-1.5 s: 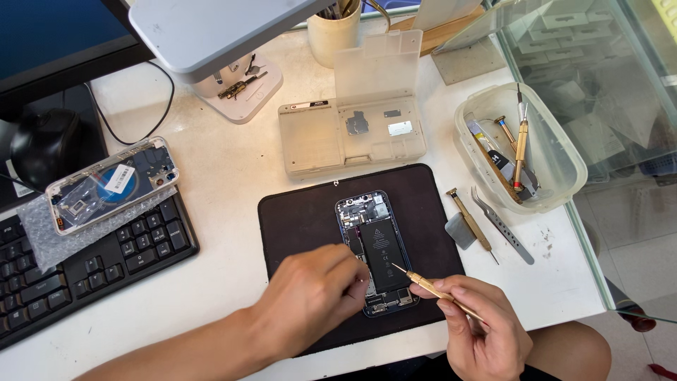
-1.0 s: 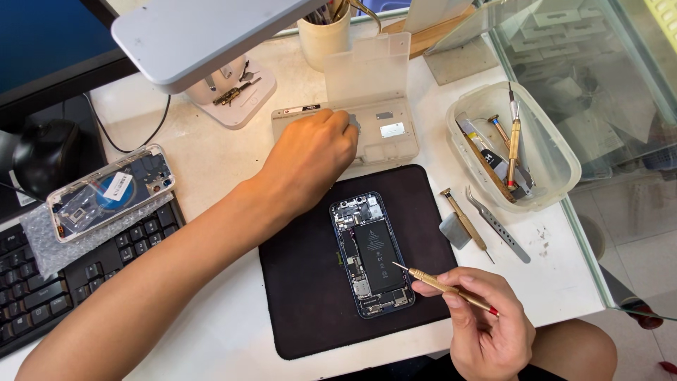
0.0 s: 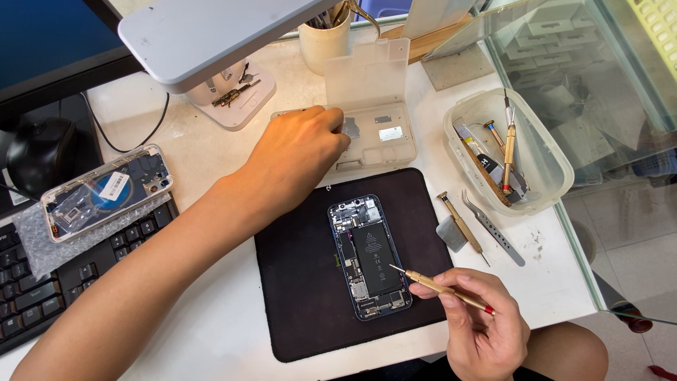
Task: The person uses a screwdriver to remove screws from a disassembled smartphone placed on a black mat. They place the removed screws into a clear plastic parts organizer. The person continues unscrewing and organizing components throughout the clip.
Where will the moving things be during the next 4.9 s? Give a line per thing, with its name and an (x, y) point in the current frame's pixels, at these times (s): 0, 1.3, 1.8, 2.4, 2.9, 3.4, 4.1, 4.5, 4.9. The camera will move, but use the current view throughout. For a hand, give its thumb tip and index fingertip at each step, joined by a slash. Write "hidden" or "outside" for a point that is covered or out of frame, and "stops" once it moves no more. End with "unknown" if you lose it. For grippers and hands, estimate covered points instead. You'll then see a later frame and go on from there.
gold screwdriver with red cap: (443, 290) (390, 300) (371, 306) hidden hidden hidden (403, 260) (413, 263) (387, 289)
left hand: (325, 152)/(333, 147) (357, 335)/(334, 299) (358, 336)/(336, 298) (354, 333)/(337, 295) (351, 321)/(339, 283) (358, 323)/(340, 289) (358, 308)/(354, 284) (352, 285)/(348, 276) (350, 279)/(341, 274)
right hand: (452, 290)/(465, 271) (387, 307)/(398, 275) (372, 321)/(372, 297) (376, 344)/(353, 306) (358, 323)/(352, 282) (379, 321)/(341, 277) (399, 271)/(415, 214) (405, 272)/(432, 222) (383, 299)/(392, 260)

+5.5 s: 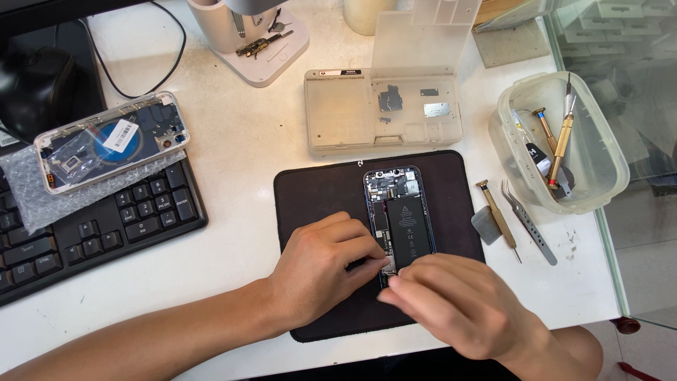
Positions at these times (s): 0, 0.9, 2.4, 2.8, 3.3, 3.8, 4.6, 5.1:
gold screwdriver with red cap: hidden hidden (445, 254) (443, 254) (446, 255) (460, 249) (483, 246) (482, 248)
left hand: (382, 267)/(375, 259) (374, 264)/(360, 255) (379, 270)/(380, 258) (380, 271)/(379, 259) (380, 272)/(381, 261) (381, 285)/(382, 276) (411, 107)/(408, 101) (413, 108)/(401, 105)
right hand: (390, 296)/(404, 277) (404, 307)/(369, 256) (437, 261)/(458, 211) (435, 262)/(453, 212) (438, 262)/(457, 214) (451, 256)/(478, 207) (472, 252)/(511, 204) (470, 251)/(510, 205)

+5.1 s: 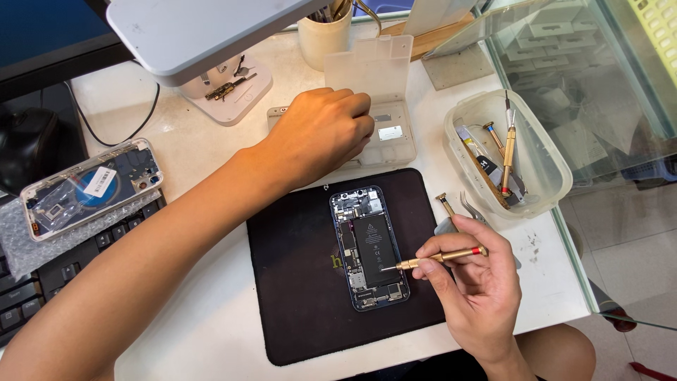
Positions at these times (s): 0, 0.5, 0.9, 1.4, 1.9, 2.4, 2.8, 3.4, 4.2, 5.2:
gold screwdriver with red cap: (437, 259) (436, 258) (437, 258) (436, 258) (435, 257) (422, 277) (406, 279) (374, 291) (408, 289) (431, 288)
left hand: (366, 136)/(355, 134) (357, 139)/(355, 140) (356, 138)/(353, 139) (350, 136)/(349, 136) (348, 143)/(348, 143) (333, 311)/(335, 294) (341, 294)/(339, 278) (340, 293)/(338, 277) (339, 291)/(337, 278) (340, 307)/(354, 281)
right hand: (428, 264)/(457, 218) (427, 264)/(456, 218) (429, 264)/(457, 218) (428, 263)/(456, 218) (427, 261)/(456, 215) (414, 279)/(447, 241) (400, 287)/(416, 252) (383, 303)/(398, 286) (407, 294)/(426, 261) (420, 291)/(456, 258)

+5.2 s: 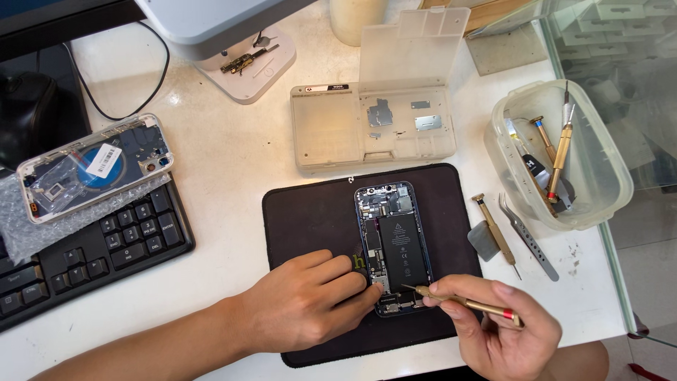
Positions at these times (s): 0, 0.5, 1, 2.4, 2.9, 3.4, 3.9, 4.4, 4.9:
gold screwdriver with red cap: (465, 303) (423, 270) (483, 262) (472, 260) (408, 274) (402, 276) hidden hidden hidden
left hand: (361, 314)/(378, 288) (357, 314)/(374, 290) (357, 315)/(376, 288) (360, 320)/(378, 296) (359, 321)/(372, 297) (362, 321)/(374, 297) (352, 323)/(339, 315) (356, 320)/(353, 306) (359, 320)/(355, 306)
right hand: (450, 302)/(500, 273) (411, 278)/(432, 241) (469, 259)/(526, 233) (458, 263)/(503, 233) (399, 284)/(414, 249) (391, 287)/(402, 250) (386, 317)/(387, 308) (391, 301)/(363, 273) (376, 301)/(358, 249)

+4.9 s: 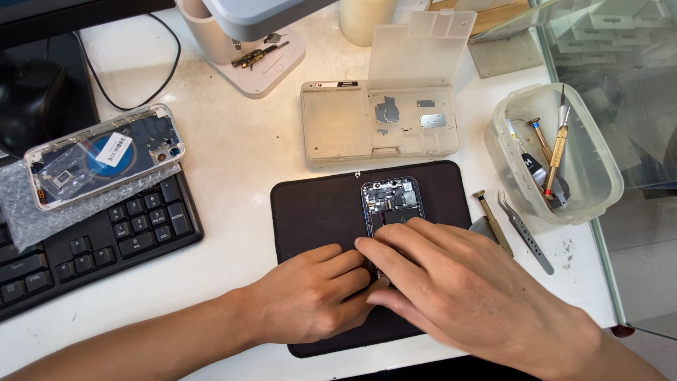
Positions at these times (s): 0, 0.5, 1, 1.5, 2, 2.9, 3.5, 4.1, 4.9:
gold screwdriver with red cap: hidden (413, 262) (452, 240) (497, 239) (491, 227) stops
dark brass screwdriver: (494, 224) (494, 224) (494, 224) (494, 224) (494, 224) (494, 224) (494, 224) (494, 224) (523, 208)
brown wooden-handled brush: hidden hidden hidden (599, 159) (599, 159) (599, 159) (653, 141) outside (568, 157)
left hand: (366, 311)/(363, 297) (364, 311)/(381, 288) (397, 289)/(388, 259) (381, 265)/(363, 266) (381, 281)/(365, 271) (368, 270)/(355, 264) (362, 263)/(350, 260) (358, 262)/(348, 257) (375, 277)/(367, 266)
right hand: (387, 291)/(371, 240) (410, 278)/(399, 221) (445, 251)/(462, 193) (499, 250)/(510, 248) (538, 220)/(545, 199) (537, 180)/(538, 164) (589, 160)/(584, 156) (614, 191)/(614, 175) (519, 216)/(532, 208)

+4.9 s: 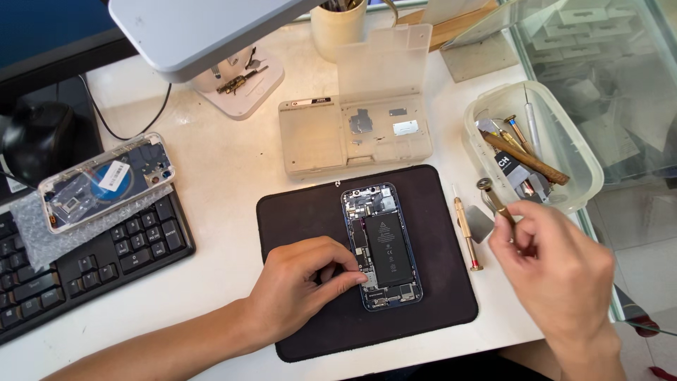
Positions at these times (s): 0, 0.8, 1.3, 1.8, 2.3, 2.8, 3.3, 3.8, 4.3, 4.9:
gold screwdriver with blue cap: (519, 134) (532, 118) (540, 107) (435, 260) (414, 284) (402, 298) (400, 300) (397, 299) hidden hidden
dark brass screwdriver: (504, 212) (498, 225) stops
left hand: (359, 280)/(352, 271) (361, 275)/(354, 267) (363, 283)/(354, 275) (369, 287)/(362, 279) (371, 294)/(365, 284) (369, 295)/(365, 285) (368, 295)/(362, 287) (369, 296)/(363, 285) (369, 295)/(361, 285) (366, 291)/(361, 281)
right hand: (498, 219)/(509, 211) (535, 133)/(532, 131) (539, 113)/(554, 108) (435, 267)/(447, 231) (396, 294)/(419, 253) (369, 313)/(370, 289) (372, 310)/(365, 290) (382, 309)/(369, 294) (383, 307)/(366, 289) (396, 314)/(416, 306)

